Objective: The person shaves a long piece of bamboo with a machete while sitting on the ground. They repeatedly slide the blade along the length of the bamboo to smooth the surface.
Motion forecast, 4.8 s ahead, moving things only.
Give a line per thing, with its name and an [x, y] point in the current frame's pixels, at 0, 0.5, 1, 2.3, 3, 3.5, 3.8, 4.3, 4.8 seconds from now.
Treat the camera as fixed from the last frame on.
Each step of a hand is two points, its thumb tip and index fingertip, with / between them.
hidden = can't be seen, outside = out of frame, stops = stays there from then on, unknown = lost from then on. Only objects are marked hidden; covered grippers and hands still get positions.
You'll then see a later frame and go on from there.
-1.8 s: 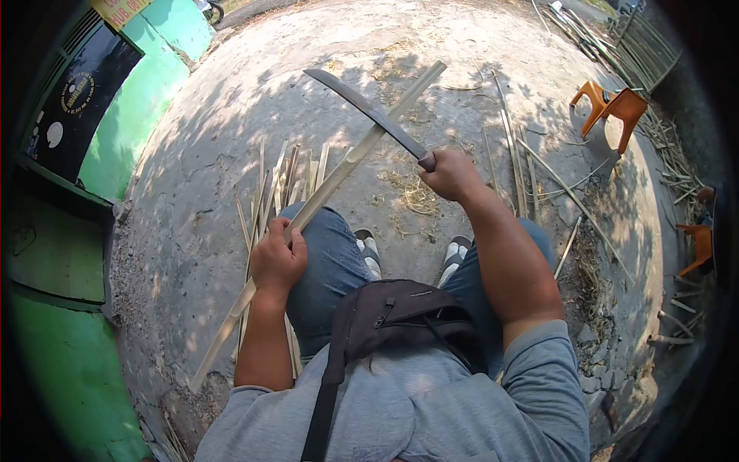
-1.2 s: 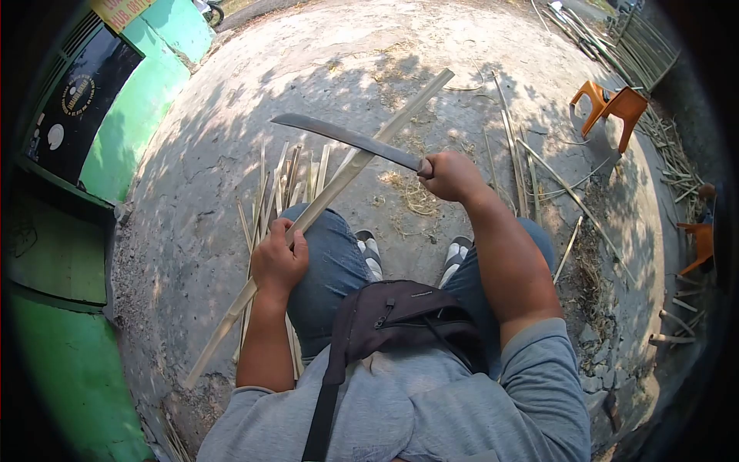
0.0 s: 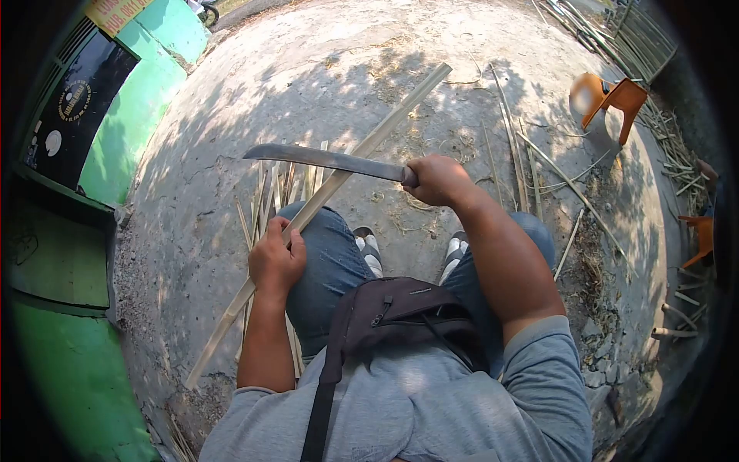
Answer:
machete with wooden handle: [335, 161] [333, 161] [333, 159] [339, 162] [331, 163] [311, 186] [345, 128] [324, 149] [306, 186]
right hand: [408, 186]/[415, 182] [410, 186]/[411, 182] [406, 189]/[411, 182] [412, 202]/[406, 196] [406, 188]/[408, 185] [393, 194]/[398, 192] [412, 167]/[419, 166] [394, 175]/[409, 164] [375, 200]/[395, 186]

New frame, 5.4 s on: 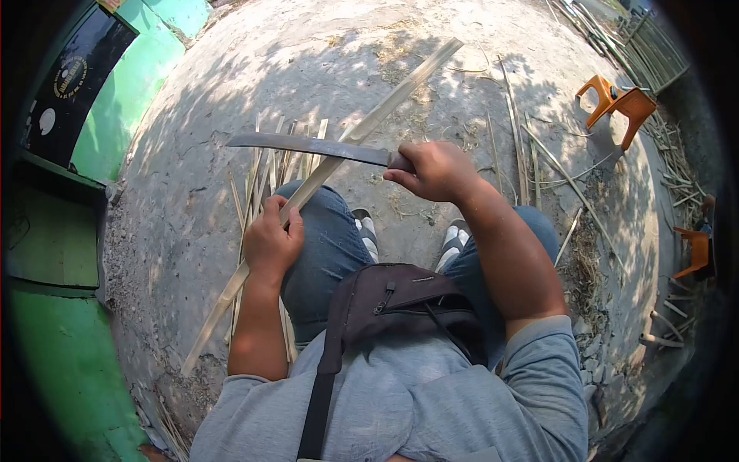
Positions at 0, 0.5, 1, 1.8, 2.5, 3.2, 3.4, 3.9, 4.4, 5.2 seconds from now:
machete with wooden handle: [321, 147] [371, 101] [324, 140] [317, 156] [339, 124] [358, 111] [348, 116] [334, 139] [332, 139] [334, 130]
long bamboo strip: [311, 185] [302, 198] [306, 188] [309, 186] [314, 180] [309, 188] [311, 185] stops
right hand: [388, 176]/[410, 168] [418, 141]/[438, 145] [394, 166]/[419, 157] [393, 178]/[418, 162] [399, 164]/[420, 156] [410, 157]/[427, 152] [405, 161]/[423, 153] [404, 175]/[418, 162] [403, 177]/[418, 163] [402, 168]/[416, 159]

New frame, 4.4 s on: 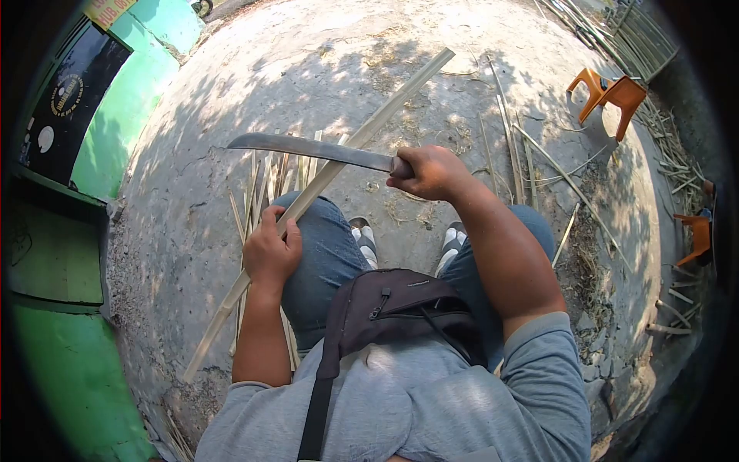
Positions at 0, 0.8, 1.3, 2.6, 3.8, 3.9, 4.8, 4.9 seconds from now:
machete with wooden handle: [322, 150] [323, 141] [336, 130] [314, 163] [322, 157] [321, 157] [325, 135] [329, 135]
right hand: [392, 183]/[407, 169] [391, 175]/[405, 165] [412, 160]/[416, 158] [397, 178]/[400, 174] [405, 166]/[409, 165] [406, 168]/[405, 168] [410, 161]/[410, 160] [414, 161]/[412, 159]

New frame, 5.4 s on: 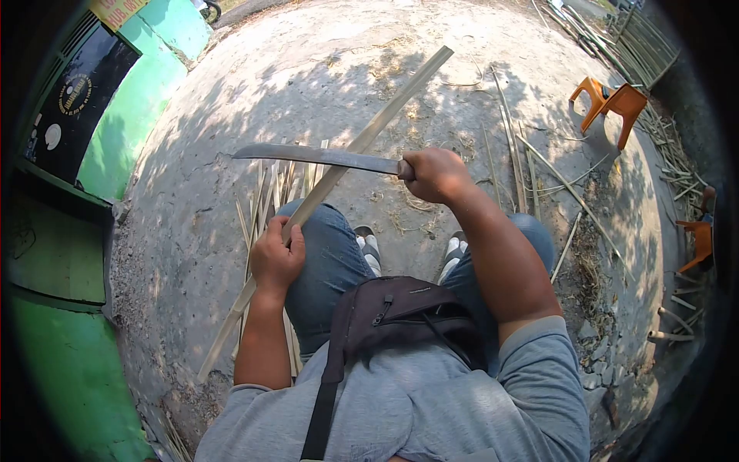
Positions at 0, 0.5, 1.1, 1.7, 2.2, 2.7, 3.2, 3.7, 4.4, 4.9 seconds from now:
machete with wooden handle: [326, 157] [321, 175] [345, 150] [344, 136] [318, 163] [313, 185] [346, 133] [355, 124] [339, 142] [322, 169]
long bamboo strip: [319, 194] [314, 204] [310, 211] [315, 204] [319, 194] [320, 195] [316, 203] [318, 203] stops
right hand: [409, 174]/[410, 173] [400, 188]/[402, 186] [415, 178]/[417, 174] [416, 165]/[419, 164] [400, 176]/[406, 176] [398, 190]/[402, 187] [418, 172]/[417, 169] [419, 162]/[422, 162] [413, 169]/[416, 168] [402, 187]/[406, 184]

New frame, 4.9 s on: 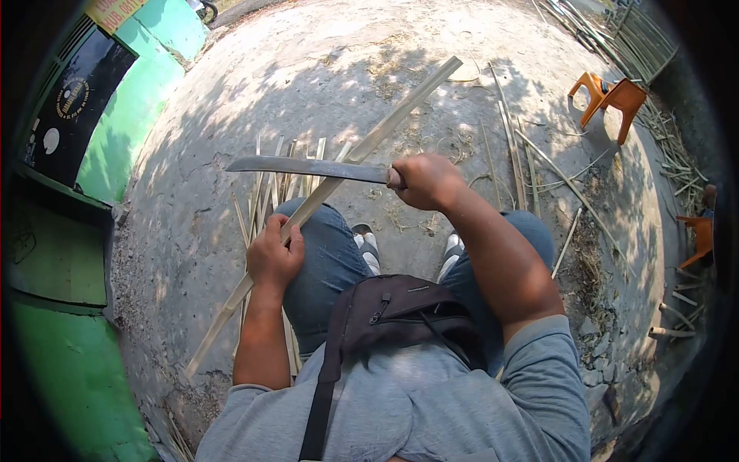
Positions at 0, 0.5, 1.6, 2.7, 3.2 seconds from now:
machete with wooden handle: [318, 167] [358, 116] [320, 173] stops
right hand: [399, 184]/[403, 181] [420, 159]/[419, 158] [403, 182]/[401, 181] stops

